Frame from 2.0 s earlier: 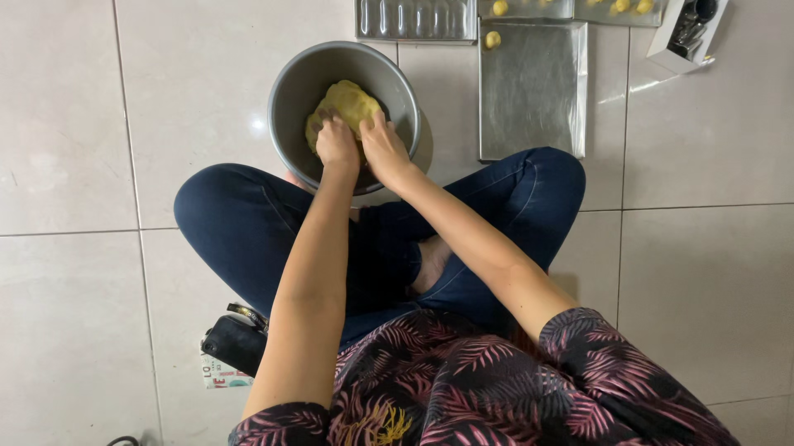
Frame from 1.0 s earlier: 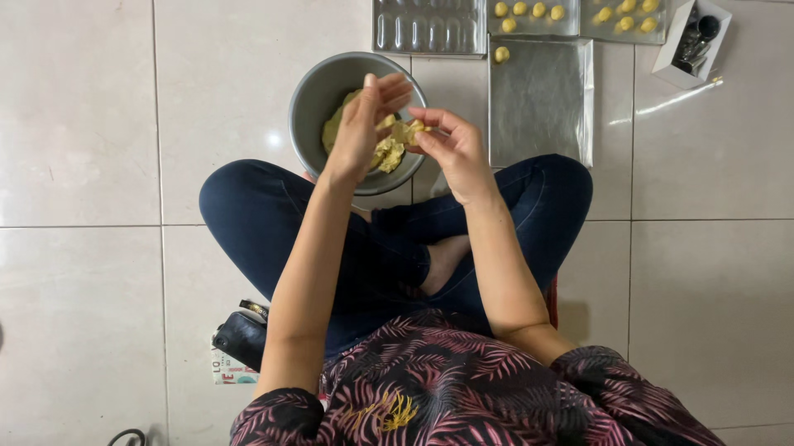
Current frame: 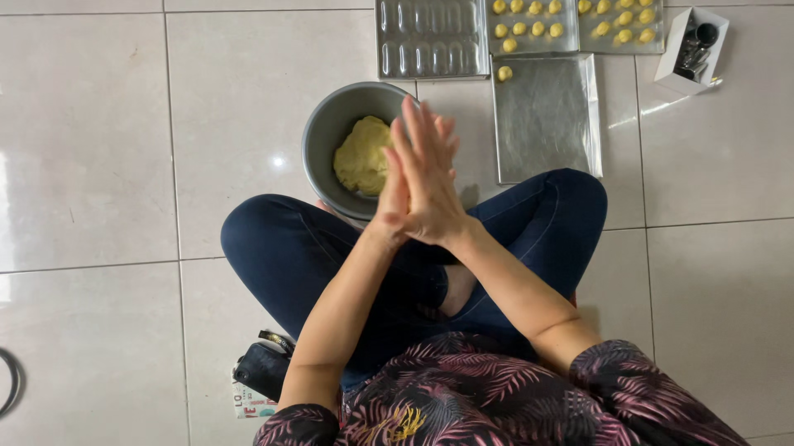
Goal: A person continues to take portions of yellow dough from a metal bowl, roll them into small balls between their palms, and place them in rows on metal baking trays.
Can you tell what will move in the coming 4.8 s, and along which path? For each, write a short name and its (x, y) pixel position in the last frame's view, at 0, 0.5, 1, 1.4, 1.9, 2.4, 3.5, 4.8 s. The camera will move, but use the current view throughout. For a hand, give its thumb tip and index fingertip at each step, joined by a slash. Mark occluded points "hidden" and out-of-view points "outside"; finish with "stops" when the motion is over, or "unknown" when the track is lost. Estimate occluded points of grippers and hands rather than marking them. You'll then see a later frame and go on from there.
left hand: (373, 217)/(398, 115) (362, 147)/(426, 117) (365, 146)/(428, 119) (370, 149)/(429, 121) (360, 151)/(421, 119) (393, 146)/(455, 117) (365, 153)/(419, 119) (360, 153)/(412, 115)
right hand: (357, 281)/(354, 197) (369, 276)/(371, 162) (370, 280)/(375, 183) (370, 278)/(379, 176) (383, 254)/(396, 168) (414, 201)/(443, 116) (382, 264)/(397, 174) (384, 251)/(403, 156)

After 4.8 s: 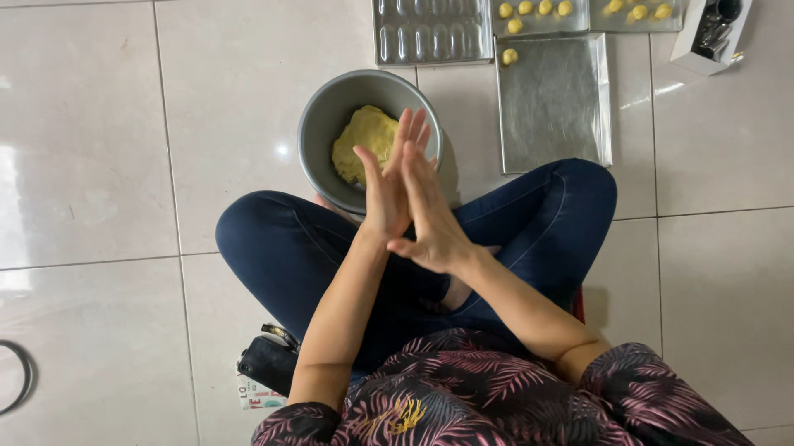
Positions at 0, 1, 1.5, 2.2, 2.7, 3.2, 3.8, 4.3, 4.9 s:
left hand: (354, 151)/(409, 108) (360, 151)/(424, 110) (420, 162)/(439, 98) (350, 152)/(406, 106) (376, 148)/(438, 112) (379, 150)/(439, 118) (385, 156)/(443, 123) (366, 156)/(422, 115) (366, 149)/(429, 109)
right hand: (381, 253)/(399, 153) (416, 180)/(446, 94) (394, 221)/(412, 120) (386, 241)/(401, 144) (396, 213)/(427, 122) (404, 178)/(448, 97) (383, 246)/(415, 129) (378, 267)/(396, 157) (394, 200)/(428, 116)

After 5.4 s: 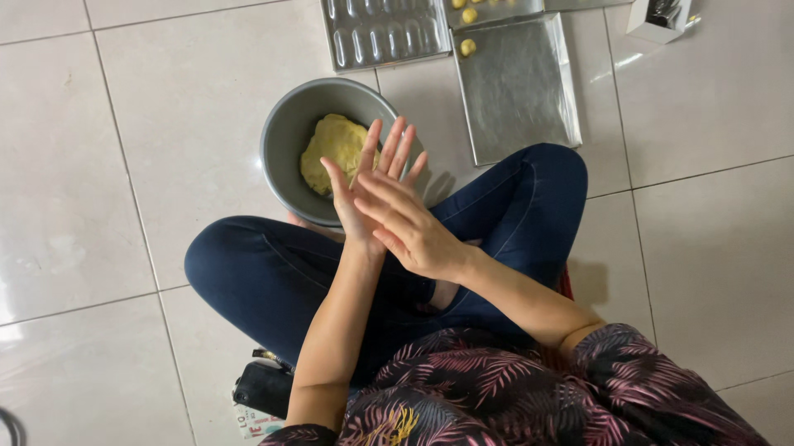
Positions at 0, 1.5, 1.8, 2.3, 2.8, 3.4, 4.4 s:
left hand: (319, 163)/(378, 121) (323, 159)/(363, 122) (322, 158)/(362, 121) (295, 138)/(283, 118) (348, 165)/(343, 130) (343, 157)/(342, 128) (379, 150)/(382, 147)
right hand: (369, 232)/(350, 202) (497, 81)/(492, 39) (500, 83)/(491, 38) (494, 48)/(497, 14) (368, 155)/(361, 147) (370, 152)/(363, 148) (378, 154)/(376, 150)

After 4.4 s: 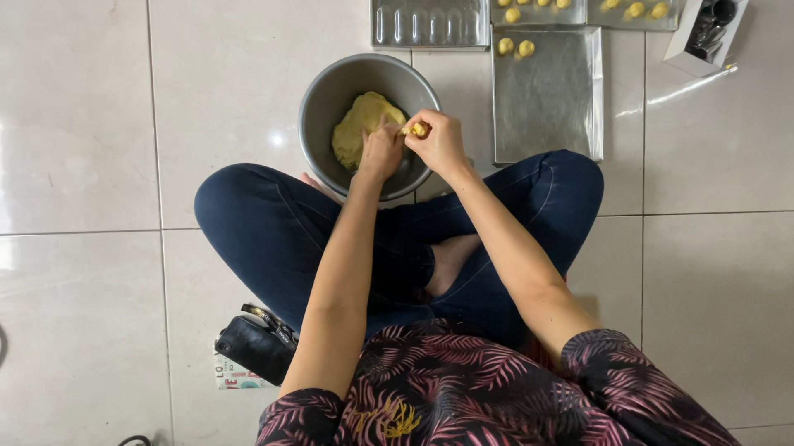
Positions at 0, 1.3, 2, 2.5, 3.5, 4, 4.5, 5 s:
small yellow dough ball: (418, 129) (433, 118) (476, 106) (438, 170) (468, 321) (459, 331) (450, 341) (488, 336)
left hand: (407, 133)/(410, 131) (423, 121)/(421, 111) (391, 144)/(397, 149) (431, 121)/(469, 122) (416, 269)/(486, 214) (409, 288)/(472, 225) (391, 293)/(468, 231) (449, 288)/(527, 239)
right hand: (408, 133)/(407, 128) (424, 121)/(427, 107) (474, 113)/(480, 101) (433, 170)/(441, 156) (443, 363)/(475, 229) (410, 397)/(441, 271) (419, 390)/(455, 267) (458, 378)/(528, 235)

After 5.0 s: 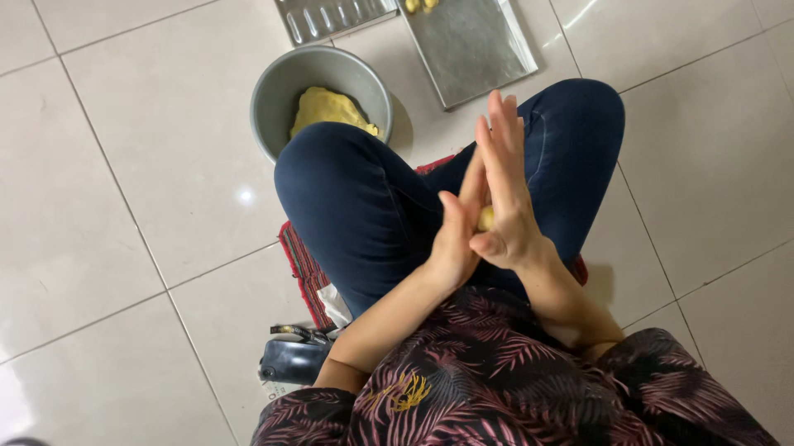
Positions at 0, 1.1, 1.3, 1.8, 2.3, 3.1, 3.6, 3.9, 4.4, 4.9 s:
small yellow dough ball: (486, 218) hidden hidden hidden (544, 128) (491, 113) (467, 98) (456, 91) (439, 113) outside
left hand: (435, 188)/(486, 129) (534, 63)/(544, 28) (516, 49)/(526, 16) (445, 74)/(483, 28) (454, 98)/(509, 46) (411, 81)/(458, 40) (414, 88)/(461, 63) (392, 82)/(438, 53) (385, 80)/(432, 42) (396, 93)/(431, 66)
right hand: (474, 259)/(483, 118) (533, 202)/(513, 71) (557, 157)/(545, 25) (480, 195)/(465, 86) (519, 187)/(517, 64) (466, 157)/(466, 61) (430, 117)/(433, 23) (426, 127)/(436, 38) (463, 110)/(458, 65) outside

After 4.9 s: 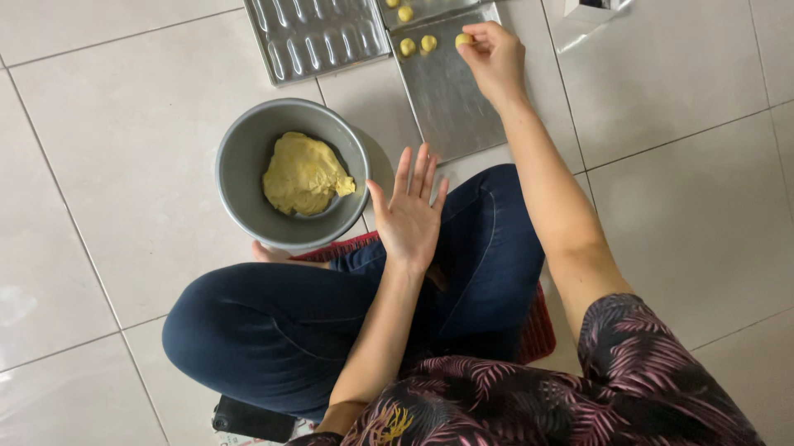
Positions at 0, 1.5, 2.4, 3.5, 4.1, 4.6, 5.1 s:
small yellow dough ball: (464, 41) (439, 37) stops
left hand: (366, 182)/(410, 148) (382, 180)/(416, 148) (351, 177)/(358, 153) (355, 176)/(362, 153) stops
right hand: (461, 44)/(462, 31) (473, 24)/outside (340, 165)/(338, 147) (338, 159)/(332, 158) (340, 151)/(340, 143) (334, 149)/(331, 154) (346, 166)/(347, 155)

